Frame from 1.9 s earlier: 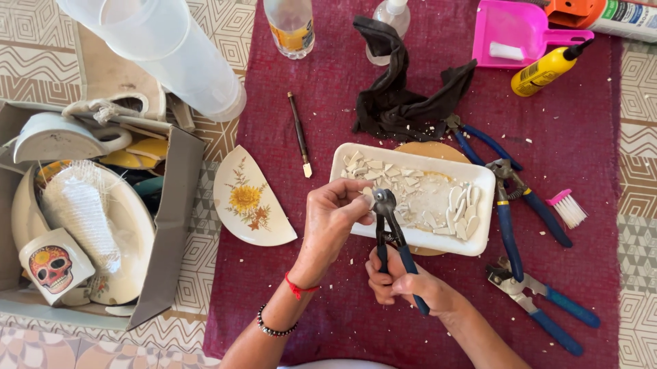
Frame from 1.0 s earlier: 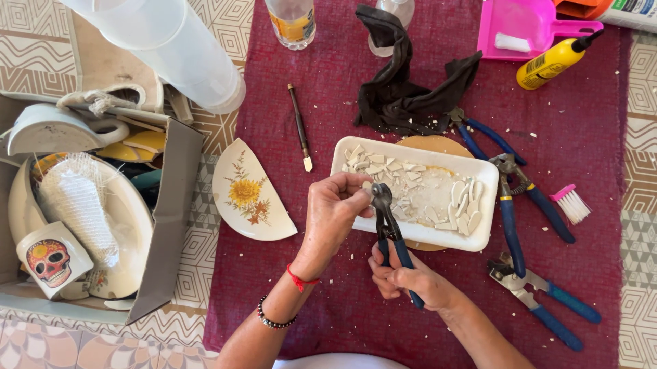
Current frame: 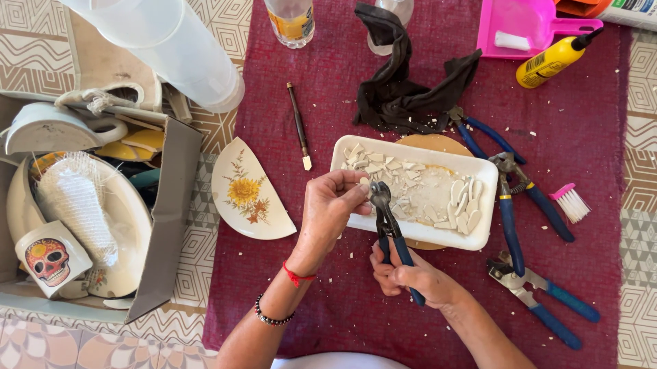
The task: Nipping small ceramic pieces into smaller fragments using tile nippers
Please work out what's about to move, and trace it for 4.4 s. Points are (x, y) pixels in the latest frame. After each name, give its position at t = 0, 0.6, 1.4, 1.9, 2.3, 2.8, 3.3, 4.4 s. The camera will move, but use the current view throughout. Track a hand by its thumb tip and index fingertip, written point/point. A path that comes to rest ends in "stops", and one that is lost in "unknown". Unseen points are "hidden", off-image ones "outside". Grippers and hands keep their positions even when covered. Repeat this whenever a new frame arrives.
left hand: (366, 186)/(369, 180) (361, 188)/(363, 182) (362, 187)/(362, 181) (361, 185)/(361, 179) (355, 186)/(354, 179) (363, 186)/(352, 190) (358, 188)/(361, 169) (368, 188)/(366, 186)
right hand: (391, 275)/(377, 261) (383, 272)/(382, 264) (390, 277)/(381, 264) (382, 272)/(385, 263) (393, 269)/(387, 259) (397, 271)/(386, 259) (399, 266)/(383, 259) (400, 255)/(389, 253)

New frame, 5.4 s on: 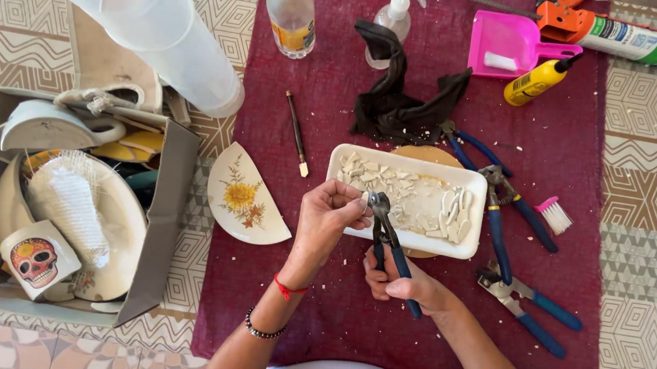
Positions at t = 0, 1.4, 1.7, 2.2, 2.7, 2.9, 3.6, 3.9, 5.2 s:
left hand: (365, 202)/(359, 200) (360, 205)/(362, 196) (360, 198)/(360, 186) (359, 195)/(357, 193) (363, 198)/(364, 197) (363, 199)/(365, 198) (359, 201)/(360, 199) (357, 195)/(365, 192) (362, 206)/(368, 193)
right hand: (387, 288)/(372, 271) (389, 272)/(380, 264) (389, 280)/(380, 268) (390, 285)/(379, 271) (388, 289)/(374, 273) (383, 288)/(375, 275) (384, 282)/(380, 271) (390, 282)/(381, 268) (388, 293)/(376, 274)

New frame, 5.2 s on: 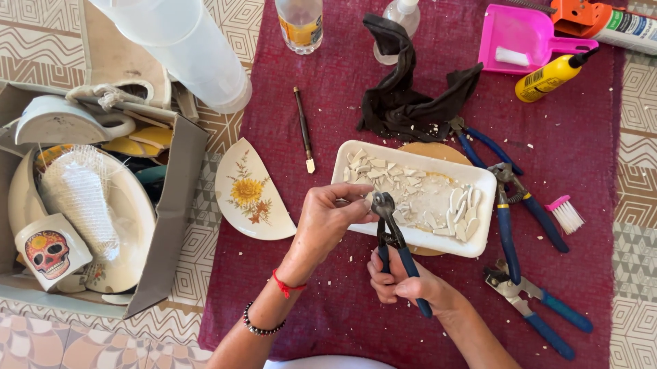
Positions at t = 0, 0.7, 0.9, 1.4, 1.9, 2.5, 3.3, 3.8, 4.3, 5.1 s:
right hand: (395, 290)/(382, 271) (379, 278)/(386, 272) (392, 288)/(383, 273) (387, 289)/(382, 272) (382, 276)/(390, 272) (403, 280)/(390, 267) (405, 295)/(386, 280) (407, 298)/(385, 280) (397, 297)/(387, 280) (404, 287)/(393, 272)

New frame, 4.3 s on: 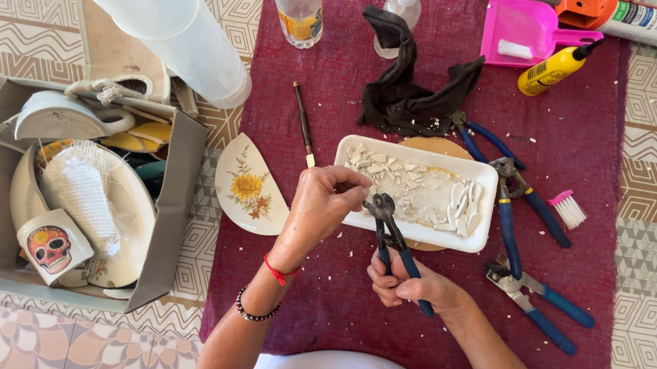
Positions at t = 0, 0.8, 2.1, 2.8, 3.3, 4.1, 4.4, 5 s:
wheeled tile nippers with blue handles: (390, 236) (401, 226) (395, 233) (394, 230) (395, 226) (404, 224) stops
left hand: (363, 192)/(371, 189) (368, 190)/(368, 183) (377, 201)/(376, 198) (378, 198)/(377, 193) (376, 197)/(376, 192) (375, 204)/(374, 187) (376, 199)/(373, 189) (385, 199)/(381, 175)
right hand: (396, 292)/(386, 275) (403, 282)/(393, 267) (406, 291)/(388, 272) (398, 287)/(389, 270) (397, 280)/(390, 266) (403, 277)/(393, 260) stops

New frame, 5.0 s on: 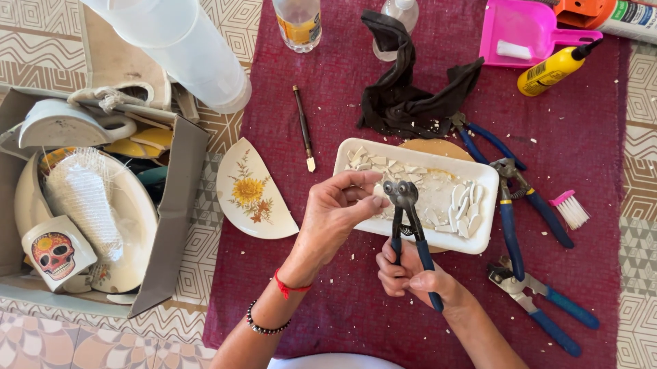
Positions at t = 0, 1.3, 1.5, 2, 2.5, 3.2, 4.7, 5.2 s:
wheeled tile nippers with blue handles: (407, 227) (401, 238) (399, 239) (397, 237) (404, 231) (403, 236) (402, 234) (410, 228)
small white ceramic shard: (379, 192) (374, 201) (373, 202) (371, 200) (376, 197) (376, 205) (377, 203) (377, 196)
left hand: (385, 202)/(381, 178) (375, 200)/(373, 197) (376, 203)/(372, 197) (371, 202)/(370, 196) (376, 199)/(366, 193) (376, 203)/(370, 198) (376, 207)/(378, 198) (367, 190)/(382, 182)
right hand: (406, 282)/(395, 264) (414, 297)/(393, 278) (413, 300)/(394, 280) (407, 297)/(396, 278) (410, 289)/(399, 271) (412, 296)/(397, 276) (416, 290)/(398, 276) (422, 282)/(402, 268)

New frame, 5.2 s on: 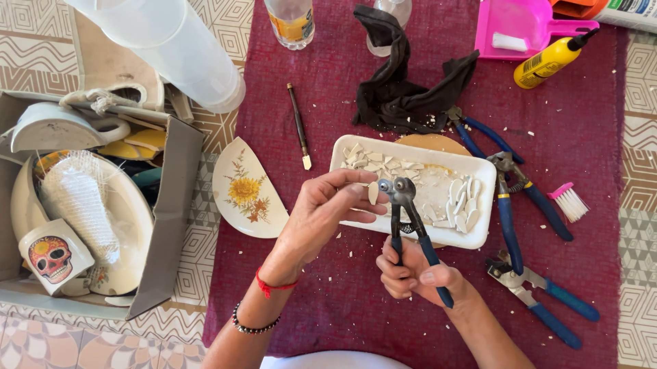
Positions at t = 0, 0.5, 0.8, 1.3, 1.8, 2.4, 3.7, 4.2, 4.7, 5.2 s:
wheeled tile nippers with blue handles: (407, 223) (400, 299) (389, 309) (396, 303) (393, 298) (389, 298) (446, 290) (478, 262) (480, 251) (478, 252)
small white ceramic shard: (373, 192) (409, 179) hidden hidden hidden hidden hidden hidden hidden hidden
left hand: (362, 186)/(378, 178) (405, 181)/(408, 179) (442, 188)/(445, 189) (430, 207)/(443, 197) (436, 195)/(438, 193) (425, 190)/(433, 192) (413, 195)/(398, 189) (412, 166)/(416, 158) (369, 203)/(365, 186) (364, 192)/(357, 165)
right hand: (419, 277)/(400, 263) (383, 323)/(387, 287) (378, 325)/(383, 290) (385, 319)/(392, 284) (384, 320)/(390, 284) (380, 320)/(388, 285) (398, 302)/(413, 270) (420, 277)/(435, 252) stops

